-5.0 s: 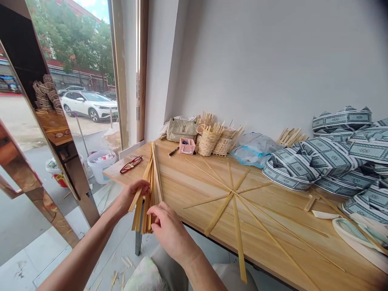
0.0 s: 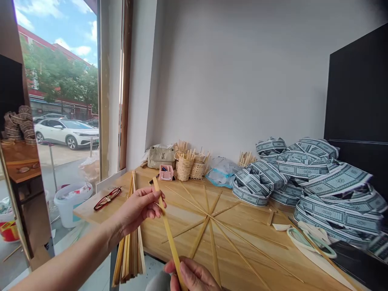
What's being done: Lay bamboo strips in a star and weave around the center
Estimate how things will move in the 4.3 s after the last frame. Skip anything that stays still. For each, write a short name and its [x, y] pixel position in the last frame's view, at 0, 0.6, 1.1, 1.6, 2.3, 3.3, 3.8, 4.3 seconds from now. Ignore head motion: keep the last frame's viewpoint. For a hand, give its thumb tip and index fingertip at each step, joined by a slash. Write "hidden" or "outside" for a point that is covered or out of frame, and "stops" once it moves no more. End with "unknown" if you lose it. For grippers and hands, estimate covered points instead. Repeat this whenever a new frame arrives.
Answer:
long flat bamboo strip: [169, 234] [169, 229] [171, 228] [178, 235] [188, 226] [191, 230] [199, 228] [205, 227]
long flat bamboo strip: [169, 234] [169, 229] [172, 227] [178, 235] [147, 221] [138, 216] [134, 208] [136, 214]
left hand: [162, 192]/[163, 199] [164, 194]/[164, 199] [169, 210]/[166, 204] [175, 215]/[176, 222] [138, 174]/[135, 170] [133, 168]/[133, 168] [136, 172]/[136, 173] [142, 176]/[141, 174]

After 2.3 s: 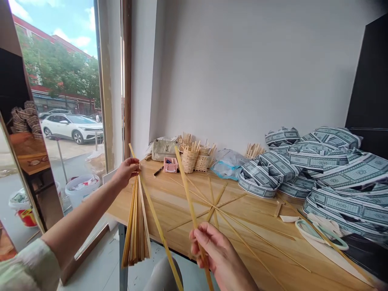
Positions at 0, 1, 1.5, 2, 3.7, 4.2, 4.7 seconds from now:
long flat bamboo strip: [193, 217] [196, 221] [205, 219] [210, 218] [173, 168] [180, 184] [207, 214]
long flat bamboo strip: [153, 212] [144, 207] [140, 200] [142, 204] [149, 207] stops
left hand: [143, 166]/[139, 163] [137, 161]/[137, 161] [140, 165]/[140, 165] [147, 168]/[145, 167] [164, 144]/[166, 145] [179, 149]/[182, 149] [221, 186]/[218, 183]
right hand: [194, 228]/[195, 238] [196, 223]/[197, 224] [207, 223]/[204, 221] [209, 217]/[212, 212] outside unknown

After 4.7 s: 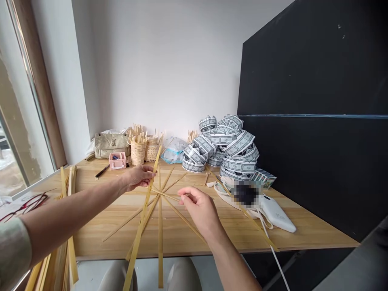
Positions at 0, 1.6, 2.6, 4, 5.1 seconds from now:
long flat bamboo strip: [145, 206] [184, 202] [172, 204] [166, 203] [166, 203]
left hand: [157, 175]/[155, 173] [142, 169]/[144, 167] [155, 186]/[159, 185] [161, 193]/[157, 188] [161, 193]/[158, 188]
right hand: [183, 195]/[177, 195] [178, 197]/[176, 187] [171, 203]/[165, 198] [172, 208]/[167, 211] [177, 216]/[168, 219]

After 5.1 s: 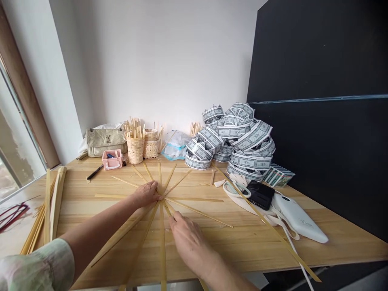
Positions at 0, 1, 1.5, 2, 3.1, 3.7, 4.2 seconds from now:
right hand: [181, 227]/[171, 229] [184, 234]/[173, 232] [178, 233]/[170, 233] [171, 231]/[162, 217] outside/[143, 278] unknown

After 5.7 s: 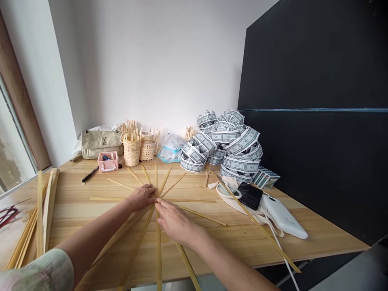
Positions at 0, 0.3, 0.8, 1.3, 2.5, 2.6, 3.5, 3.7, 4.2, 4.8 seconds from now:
left hand: [158, 200]/[156, 190] [158, 200]/[156, 190] [157, 197]/[153, 192] [156, 195]/[153, 193] [142, 193]/[148, 194] [139, 199]/[146, 200] [132, 216]/[140, 202] [138, 206]/[147, 198] [153, 193]/[160, 193] [156, 198]/[161, 198]
right hand: [159, 220]/[154, 206] [162, 218]/[155, 207] [160, 216]/[158, 213] [199, 188]/[194, 188] [197, 198]/[191, 196] [193, 200]/[186, 198] [180, 192]/[174, 185] [177, 191]/[169, 187] [175, 194]/[169, 191] [179, 194]/[166, 189]

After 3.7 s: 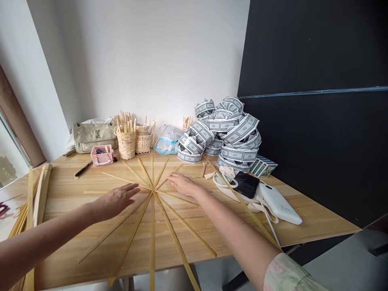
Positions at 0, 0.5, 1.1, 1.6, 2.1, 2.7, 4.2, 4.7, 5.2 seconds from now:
left hand: [133, 199]/[142, 191] [148, 185]/[155, 185] [151, 190]/[156, 190] [152, 195]/[159, 189] stops
right hand: [172, 182]/[165, 179] [171, 186]/[165, 182] [175, 186]/[162, 181] [173, 186]/[161, 182] [173, 186]/[163, 183] [158, 178]/[153, 177] [157, 184]/[154, 182] [160, 178]/[155, 179] [161, 180]/[156, 181]

